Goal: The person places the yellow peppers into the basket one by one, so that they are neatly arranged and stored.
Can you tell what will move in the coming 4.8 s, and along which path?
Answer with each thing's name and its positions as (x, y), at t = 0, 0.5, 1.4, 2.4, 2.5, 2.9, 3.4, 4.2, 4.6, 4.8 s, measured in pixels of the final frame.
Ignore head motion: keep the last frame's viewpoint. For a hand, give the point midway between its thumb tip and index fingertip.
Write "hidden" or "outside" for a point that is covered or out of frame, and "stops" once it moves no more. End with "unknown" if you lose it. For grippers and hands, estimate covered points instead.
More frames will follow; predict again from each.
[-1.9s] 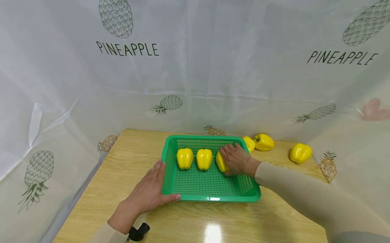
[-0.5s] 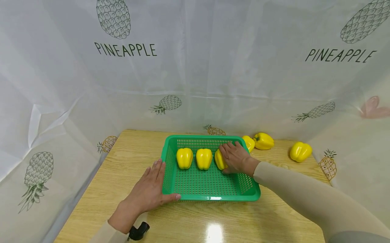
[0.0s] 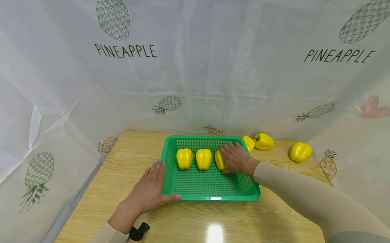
right hand: (223, 163) (226, 158) (280, 142) (303, 153) (303, 152) (303, 154) (303, 154) (299, 157) stops

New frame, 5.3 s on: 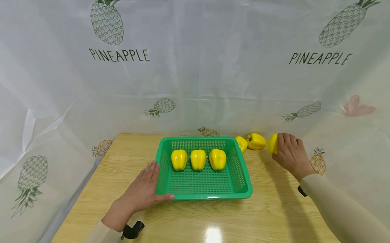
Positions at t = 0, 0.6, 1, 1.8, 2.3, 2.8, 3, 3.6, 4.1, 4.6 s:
yellow bell pepper: (275, 144) (258, 139) (234, 141) (187, 160) (177, 174) (178, 176) (176, 176) (172, 180) stops
right hand: (281, 147) (264, 142) (238, 144) (188, 162) (177, 177) (181, 181) (179, 182) (174, 183) (175, 185) (176, 180)

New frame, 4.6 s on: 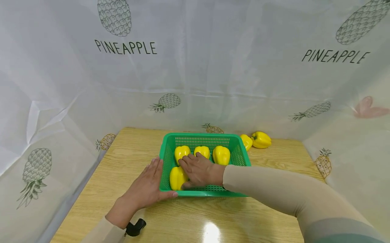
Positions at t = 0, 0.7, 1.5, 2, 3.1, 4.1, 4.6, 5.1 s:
yellow bell pepper: (246, 142) (246, 142) (246, 142) (246, 142) (245, 142) (257, 158) (261, 162) (260, 162)
right hand: (181, 177) (185, 178) (193, 171) (220, 146) (247, 144) (262, 160) (267, 165) (265, 165)

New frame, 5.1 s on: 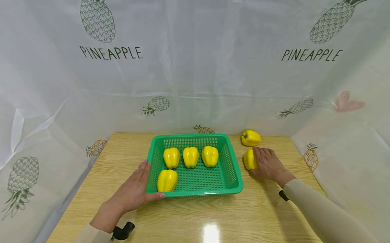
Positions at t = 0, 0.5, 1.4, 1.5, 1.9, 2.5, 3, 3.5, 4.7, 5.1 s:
yellow bell pepper: (250, 159) (253, 155) (247, 143) (244, 143) (220, 147) (194, 164) (193, 172) (194, 175) stops
right hand: (255, 162) (257, 158) (251, 146) (247, 145) (223, 149) (196, 167) (195, 175) (195, 179) (191, 179) (190, 178)

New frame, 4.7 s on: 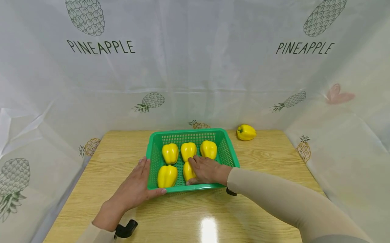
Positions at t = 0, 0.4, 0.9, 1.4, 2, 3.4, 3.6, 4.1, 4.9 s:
yellow bell pepper: (246, 132) (246, 132) (246, 132) (246, 132) hidden (243, 133) (245, 134) (248, 141) (250, 149)
right hand: (188, 175) (187, 174) (188, 170) (200, 161) (236, 135) (247, 132) (249, 133) (254, 142) (255, 149)

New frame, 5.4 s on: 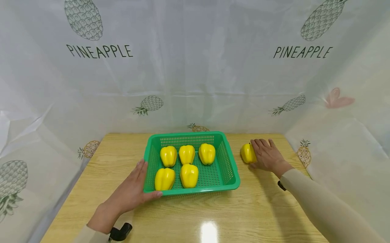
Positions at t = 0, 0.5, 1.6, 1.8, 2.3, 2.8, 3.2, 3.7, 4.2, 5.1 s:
yellow bell pepper: (248, 153) (248, 153) (248, 145) (245, 142) (230, 147) (214, 160) (210, 169) (209, 172) stops
right hand: (254, 154) (252, 154) (253, 148) (250, 146) (233, 149) (216, 162) (211, 170) (211, 176) stops

